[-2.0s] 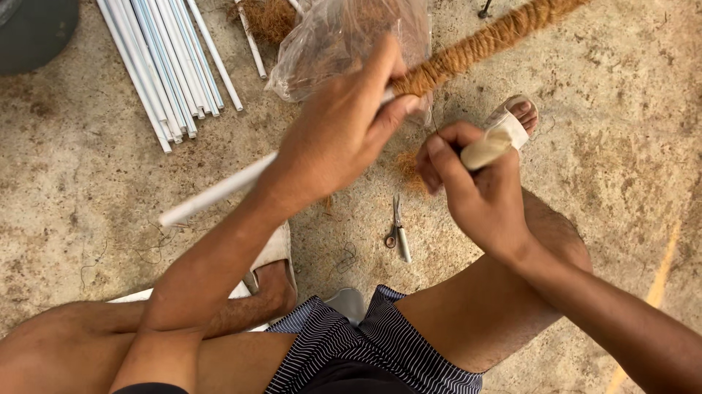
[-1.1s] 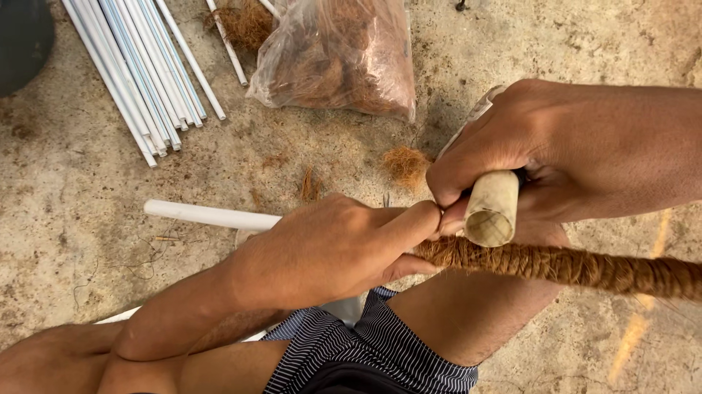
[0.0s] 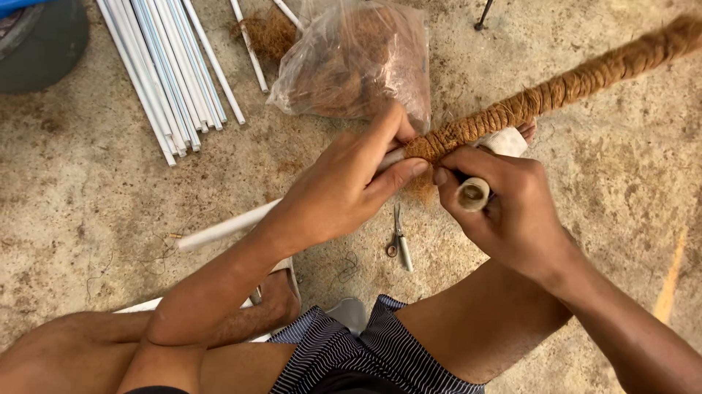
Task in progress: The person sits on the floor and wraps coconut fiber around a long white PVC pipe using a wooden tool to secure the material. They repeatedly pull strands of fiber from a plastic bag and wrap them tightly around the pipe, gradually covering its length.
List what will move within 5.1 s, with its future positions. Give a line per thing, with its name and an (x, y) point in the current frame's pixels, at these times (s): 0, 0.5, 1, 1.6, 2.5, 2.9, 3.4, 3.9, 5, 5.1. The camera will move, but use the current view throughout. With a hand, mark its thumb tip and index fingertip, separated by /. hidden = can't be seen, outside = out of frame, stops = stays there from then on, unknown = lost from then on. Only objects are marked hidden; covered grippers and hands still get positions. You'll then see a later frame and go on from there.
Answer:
white PVC pipe wrapped in coconut fiber: (444, 139) (425, 209) (481, 259) (434, 128) (480, 277) (459, 181) (415, 72) (446, 106) stops
cream spool tube with black thread: (474, 195) (462, 217) (461, 225) (471, 254) (480, 206) (471, 135) (454, 89) (489, 111) stops
left hand: (422, 168)/(409, 152) (439, 227)/(429, 199) (434, 278)/(428, 245) (408, 161)/(393, 153) (442, 294)/(443, 254) (439, 211)/(418, 184) (403, 116)/(392, 109) (364, 114)/(404, 93) (365, 113)/(396, 125) (384, 122)/(400, 132)
right hand: (443, 176)/(445, 183) (486, 199)/(441, 189) (465, 239)/(421, 227) (442, 227)/(440, 223) (481, 239)/(451, 229) (433, 172)/(436, 176) (410, 102)/(422, 138) (441, 124)/(472, 141) (444, 129)/(463, 138) (444, 123)/(459, 133)

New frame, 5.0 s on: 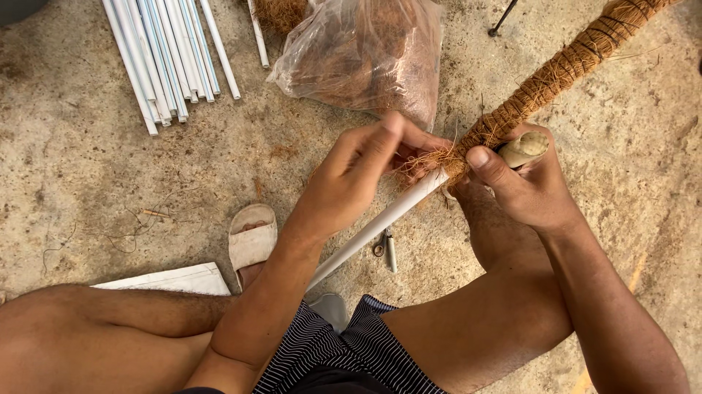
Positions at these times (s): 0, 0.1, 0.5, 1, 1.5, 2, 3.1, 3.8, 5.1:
white PVC pipe wrapped in coconut fiber: (480, 136) (480, 133) (474, 111) (474, 99) (472, 100) (468, 100) (470, 94) (464, 96) (452, 103)
cream spool tube with black thread: (523, 150) (522, 147) (503, 122) (494, 110) (492, 105) (489, 108) (491, 103) (484, 105) (473, 119)
left hand: (407, 135)/(433, 149) (422, 146)/(433, 155) (459, 174)/(434, 102) (444, 157)/(440, 130) (439, 142)/(437, 133) (438, 152)/(435, 137) (421, 121)/(418, 116) (428, 124)/(427, 112) (419, 121)/(420, 111)
right hand: (474, 155)/(491, 167) (475, 150)/(487, 162) (461, 124)/(464, 152) (455, 108)/(446, 138) (456, 104)/(444, 135) (453, 107)/(440, 135) (454, 102)/(453, 140) (448, 104)/(440, 137) (432, 124)/(447, 149)

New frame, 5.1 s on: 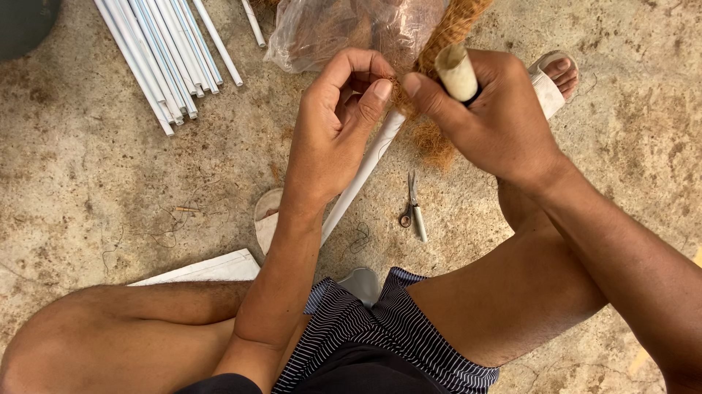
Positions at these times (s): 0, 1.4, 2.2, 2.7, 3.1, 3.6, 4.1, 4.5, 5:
white PVC pipe wrapped in coconut fiber: (430, 60) (434, 74) (438, 74) (443, 67) (449, 70) (456, 62) (448, 60) (449, 60) (459, 59)
cream spool tube with black thread: (457, 74) (463, 91) (456, 102) (454, 94) (460, 99) (470, 88) (460, 86) (472, 72) (493, 60)
left hand: (389, 88)/(392, 77) (404, 94)/(395, 79) (408, 110)/(410, 96) (408, 96)/(408, 89) (406, 97)/(405, 87) (420, 100)/(419, 87) (413, 96)/(406, 101) (418, 101)/(413, 100) (294, 49)/(307, 50)
right hand: (410, 89)/(432, 114) (418, 104)/(448, 116) (425, 109)/(456, 119) (429, 97)/(458, 111) (432, 96)/(459, 116) (441, 92)/(472, 117) (431, 89)/(460, 109) (437, 80)/(460, 107) (455, 69)/(476, 102)

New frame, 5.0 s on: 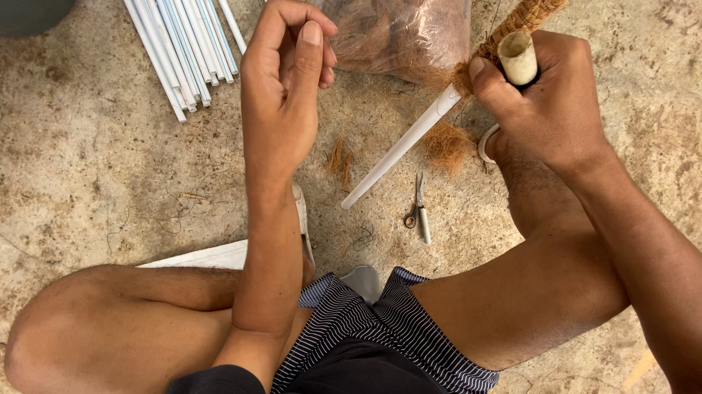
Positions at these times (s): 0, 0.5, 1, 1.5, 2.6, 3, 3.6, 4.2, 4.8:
white PVC pipe wrapped in coconut fiber: (483, 57) (472, 63) (483, 55) (495, 45) (477, 49) (483, 45) (481, 46) (476, 43) (476, 42)
cream spool tube with black thread: (518, 59) (500, 62) (512, 56) (544, 44) (510, 55) (515, 52) (513, 52) (507, 48) (509, 45)
long tuft of coconut fiber: (341, 161) (341, 161) (334, 129) (350, 55) (419, 98) (407, 80) (416, 78) (428, 78) (430, 70)
left hand: (322, 34)/(335, 37) (351, 130)/(345, 136) (351, 130)/(344, 137) (370, 62)/(346, 26) (427, 94)/(392, 41) (425, 94)/(431, 76) (429, 95)/(405, 45) (438, 85)/(422, 71) (446, 90)/(430, 59)
right hand: (479, 66)/(497, 101) (472, 77)/(489, 99) (478, 69)/(490, 98) (498, 44)/(503, 93) (470, 61)/(479, 97) (474, 55)/(481, 95) (473, 58)/(486, 97) (468, 55)/(473, 90) (468, 52)/(476, 89)

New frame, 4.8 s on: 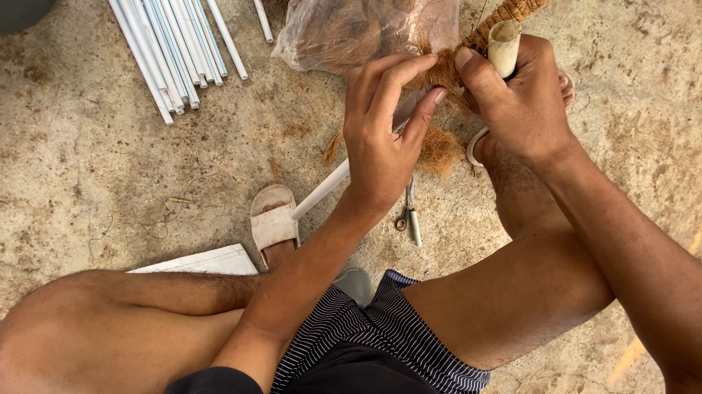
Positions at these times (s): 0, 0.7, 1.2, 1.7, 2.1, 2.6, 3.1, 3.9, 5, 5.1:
long tuft of coconut fiber: (441, 72) (445, 69) (448, 89) (438, 72) (444, 66) (438, 70) (441, 66) (443, 87) (446, 99) (447, 96)
left hand: (442, 93)/(428, 62) (426, 99)/(434, 53) (441, 83)/(437, 76) (450, 93)/(433, 68) (445, 90)/(430, 58) (445, 100)/(431, 61) (441, 110)/(435, 40) (431, 100)/(439, 60) (434, 89)/(445, 76) (431, 88)/(445, 66)
right hand: (464, 56)/(471, 92) (470, 48)/(474, 84) (459, 57)/(468, 91) (458, 55)/(463, 94) (464, 51)/(470, 97) (446, 65)/(459, 102) (436, 82)/(452, 100) (443, 77)/(459, 98) (451, 62)/(461, 98) (451, 61)/(463, 100)

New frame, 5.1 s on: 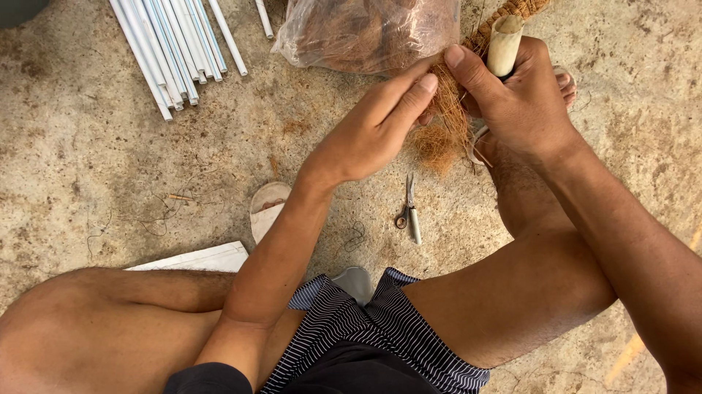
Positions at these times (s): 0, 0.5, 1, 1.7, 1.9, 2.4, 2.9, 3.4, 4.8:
white PVC pipe wrapped in coconut fiber: (475, 44) (474, 44) (464, 50) (485, 34) (477, 44) (483, 40) (480, 45) (462, 35) (484, 45)
cream spool tube with black thread: (503, 47) (502, 44) (488, 52) (513, 43) (506, 52) (519, 48) (513, 51) (491, 44) (546, 54)
long tuft of coconut fiber: (449, 93) (446, 84) (440, 95) (448, 76) (447, 73) (453, 89) (453, 88) (441, 83) (452, 91)
left hand: (433, 85)/(447, 63) (441, 77)/(423, 44) (437, 86)/(435, 91) (444, 79)/(439, 45) (442, 79)/(438, 39) (448, 83)/(454, 37) (446, 85)/(445, 64) (424, 76)/(431, 62) (439, 87)/(444, 61)
right hand: (453, 57)/(465, 97) (453, 54)/(464, 96) (441, 72)/(451, 100) (471, 50)/(479, 94) (452, 77)/(478, 104) (460, 69)/(478, 96) (460, 72)/(481, 105) (469, 56)/(463, 89) (482, 71)/(496, 105)

